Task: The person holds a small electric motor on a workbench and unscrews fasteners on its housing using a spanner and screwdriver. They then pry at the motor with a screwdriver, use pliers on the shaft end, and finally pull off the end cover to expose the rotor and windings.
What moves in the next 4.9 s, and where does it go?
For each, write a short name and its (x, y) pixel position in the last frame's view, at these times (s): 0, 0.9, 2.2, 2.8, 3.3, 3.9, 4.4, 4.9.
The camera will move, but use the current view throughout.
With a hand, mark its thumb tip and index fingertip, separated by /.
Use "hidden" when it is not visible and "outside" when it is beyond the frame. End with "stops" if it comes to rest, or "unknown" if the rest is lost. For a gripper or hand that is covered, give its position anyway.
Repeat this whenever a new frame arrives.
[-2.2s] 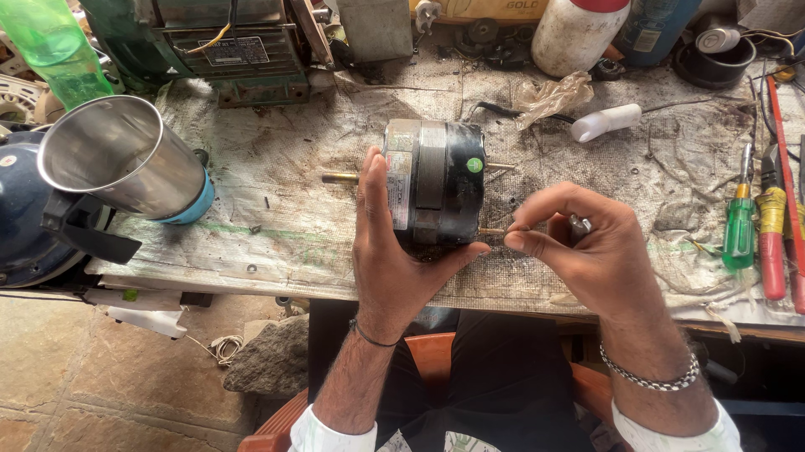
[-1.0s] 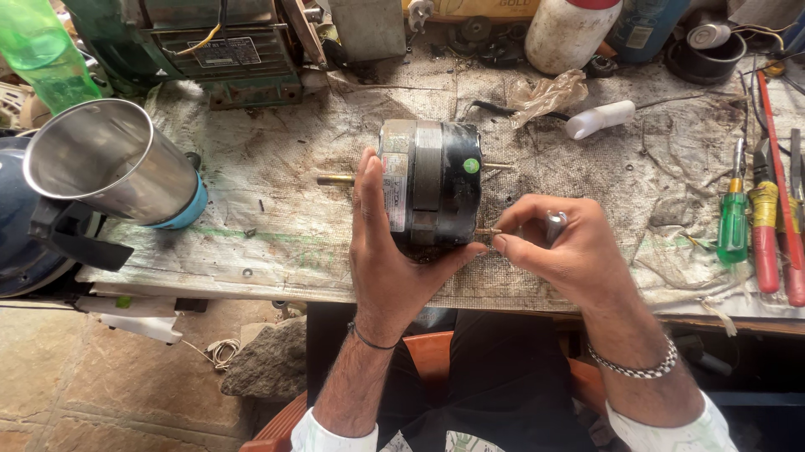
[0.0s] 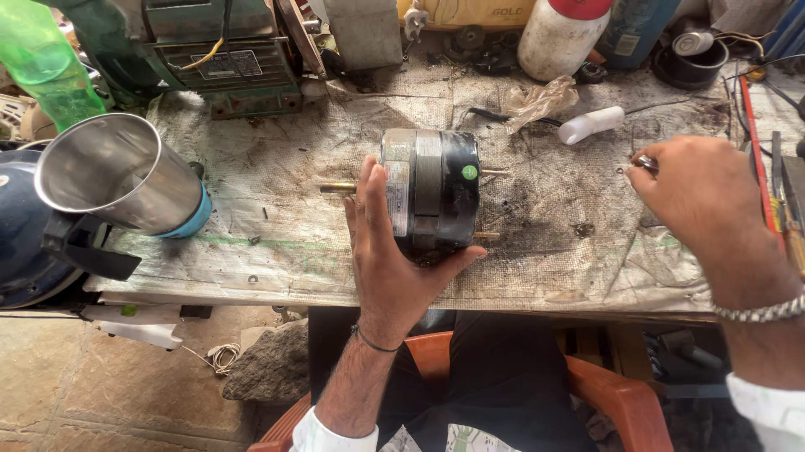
small electric motor: (430, 191) (427, 202) (429, 206) (432, 207) (434, 211) (435, 211) (434, 203) (439, 189)
silver open-ended spanner: (646, 163) (510, 265) (550, 153) (545, 129) (550, 128) (525, 127) (509, 124) (498, 184)
white capacitor with plastic-wrapped lead: (591, 124) (591, 124) (528, 114) (439, 116) stops
small metal nut: hidden hidden hidden (492, 190) (492, 190) (492, 190) (492, 183) (495, 174)
left hand: (483, 257)/(381, 174) (415, 288)/(371, 167) (427, 275)/(386, 163) (429, 274)/(390, 167) (435, 277)/(394, 172) (434, 281)/(394, 173) (467, 293)/(385, 154) (498, 219)/(397, 139)
right hand: (630, 175)/(644, 161) (480, 268)/(485, 257) (517, 168)/(517, 118) (511, 108)/(491, 116) (595, 68)/(581, 92) (530, 97)/(514, 76) (499, 140)/(486, 87) (484, 237)/(502, 235)

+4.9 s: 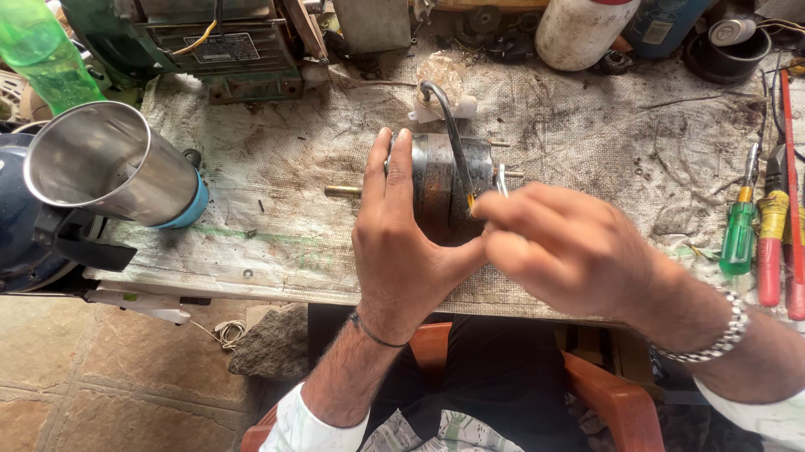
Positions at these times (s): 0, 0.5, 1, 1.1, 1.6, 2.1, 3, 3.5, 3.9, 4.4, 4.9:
small electric motor: (441, 186) (440, 187) (439, 187) (439, 187) (439, 188) (438, 188) (439, 187) (437, 186) (437, 188) (436, 166) (437, 173)
silver open-ended spanner: (503, 185) (514, 208) (527, 206) (533, 208) (604, 128) (547, 106) (519, 94) (517, 104) (506, 118) (492, 142) (500, 187)
small metal nut: (501, 175) (499, 175) (497, 175) (495, 173) (495, 173) (495, 173) (495, 172) (493, 171) (492, 173) (489, 163) (486, 156)
left hand: (502, 219)/(400, 132) (506, 240)/(401, 134) (503, 231)/(402, 135) (503, 232)/(403, 135) (503, 234)/(403, 138) (503, 234)/(403, 137) (486, 221)/(403, 138) (485, 218)/(402, 134) (482, 220)/(401, 136) (501, 192)/(401, 115) (483, 201)/(401, 120)
right hand: (486, 239)/(505, 238) (518, 259)/(517, 251) (538, 226)/(543, 218) (544, 232)/(548, 214) (572, 165)/(575, 161) (522, 121)/(559, 41) (498, 117)/(511, 55) (495, 125)/(520, 62) (491, 134)/(507, 72) (478, 186)/(489, 180) (509, 237)/(511, 218)

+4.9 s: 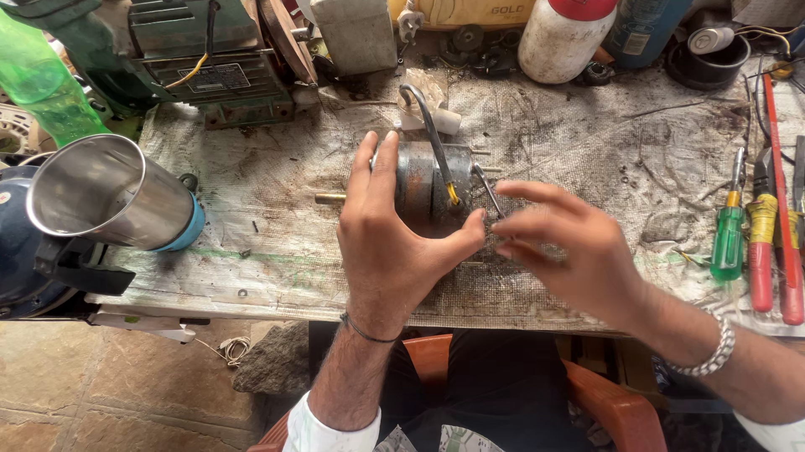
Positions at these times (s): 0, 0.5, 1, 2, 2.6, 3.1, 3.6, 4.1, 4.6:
small electric motor: (426, 188) (427, 196) (429, 200) (428, 200) (427, 205) stops
silver open-ended spanner: (492, 198) (511, 128) (503, 219) (503, 211) (503, 162) (513, 212) (541, 188) (538, 194) (535, 214)
small metal nut: (477, 168) (481, 182) (482, 182) (485, 185) (480, 189) (483, 191) stops
left hand: (473, 214)/(390, 138) (475, 228)/(393, 149) (478, 229)/(396, 152) (478, 235)/(398, 156) (476, 236)/(397, 157) stops
right hand: (503, 248)/(504, 229) (535, 100)/(522, 90) (522, 283)/(518, 258) (524, 259)/(519, 199) (515, 115)/(519, 116) (522, 228)/(526, 217) (487, 207)/(491, 192) (494, 199)/(497, 183) (495, 198)/(492, 185)

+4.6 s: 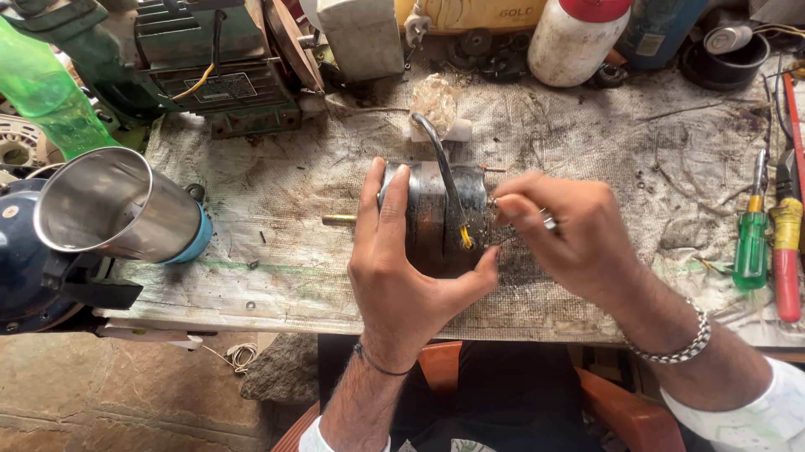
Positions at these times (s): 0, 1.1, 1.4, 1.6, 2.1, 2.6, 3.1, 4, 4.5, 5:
silver open-ended spanner: (548, 221) (555, 218) (559, 218) (571, 215) (566, 221) (569, 214) (558, 219) (567, 214) stops
small metal nut: (494, 202) (499, 203) (499, 202) (504, 203) (503, 203) (506, 203) (506, 203) stops
right hand: (506, 204)/(503, 192) (503, 218)/(519, 184) (507, 213)/(513, 194) (508, 210)/(515, 185) (504, 219)/(517, 183) (512, 225)/(528, 184) (511, 205)/(502, 197) (514, 206)/(514, 192) (505, 211)/(515, 196) (512, 217)/(517, 194)

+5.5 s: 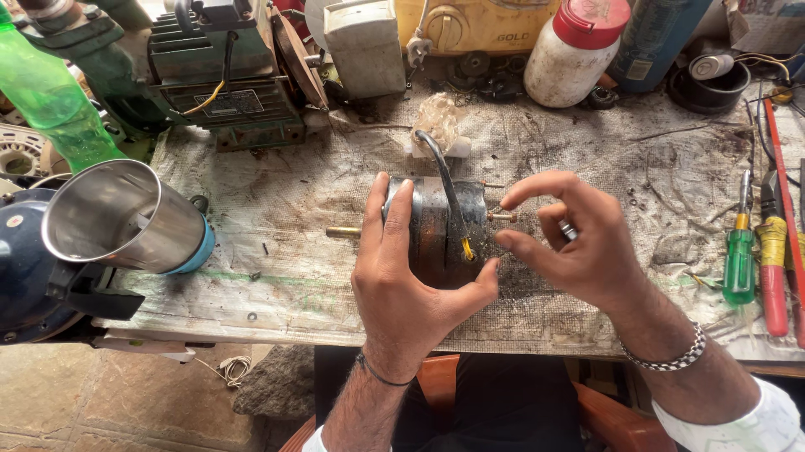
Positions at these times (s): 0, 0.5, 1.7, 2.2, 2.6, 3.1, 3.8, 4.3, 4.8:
silver open-ended spanner: (567, 230) (560, 231) (559, 228) (558, 230) (563, 224) (592, 210) (554, 229) (549, 237) (606, 224)
right hand: (510, 231)/(516, 206) (509, 221)/(512, 216) (507, 225)/(508, 217) (507, 225)/(512, 220) (508, 235)/(509, 211) (529, 220)/(533, 206) (496, 229)/(498, 209) (496, 222)/(500, 213) (556, 210)/(563, 200)

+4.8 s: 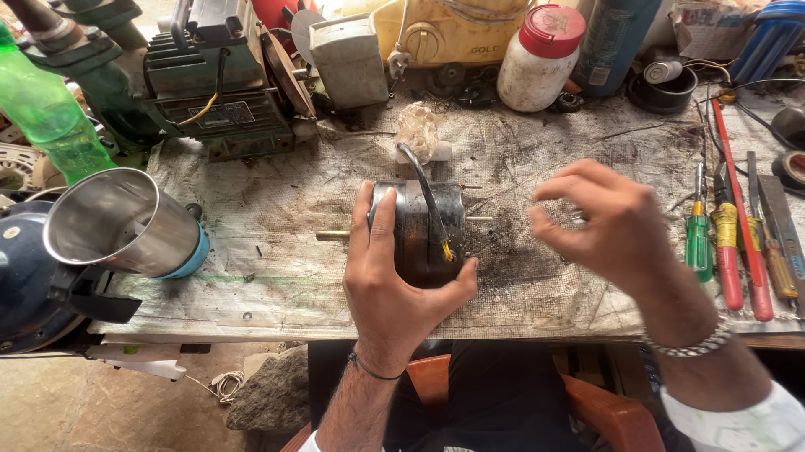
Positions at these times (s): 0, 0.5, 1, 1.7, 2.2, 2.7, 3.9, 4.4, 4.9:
small electric motor: (420, 232) (422, 245) (422, 249) (427, 248) (426, 248) (425, 249) (426, 245) (424, 228) (425, 229)
silver open-ended spanner: (580, 217) (621, 174) (540, 188) (501, 141) (472, 149) (480, 152) (485, 146) (505, 193) (473, 219)
left hand: (466, 259)/(392, 195) (471, 281)/(392, 215) (473, 286)/(393, 220) (479, 286)/(397, 221) (476, 287)/(397, 222) (474, 286)/(396, 222) (468, 273)/(399, 210) (479, 264)/(396, 192) (473, 229)/(411, 187)
right hand: (533, 207)/(540, 197) (614, 193)/(613, 153) (521, 171)/(505, 163) (483, 170)/(478, 169) (462, 169)/(459, 145) (467, 174)/(465, 129) (468, 165)/(485, 115) (539, 207)/(514, 182) (499, 272)/(487, 257)

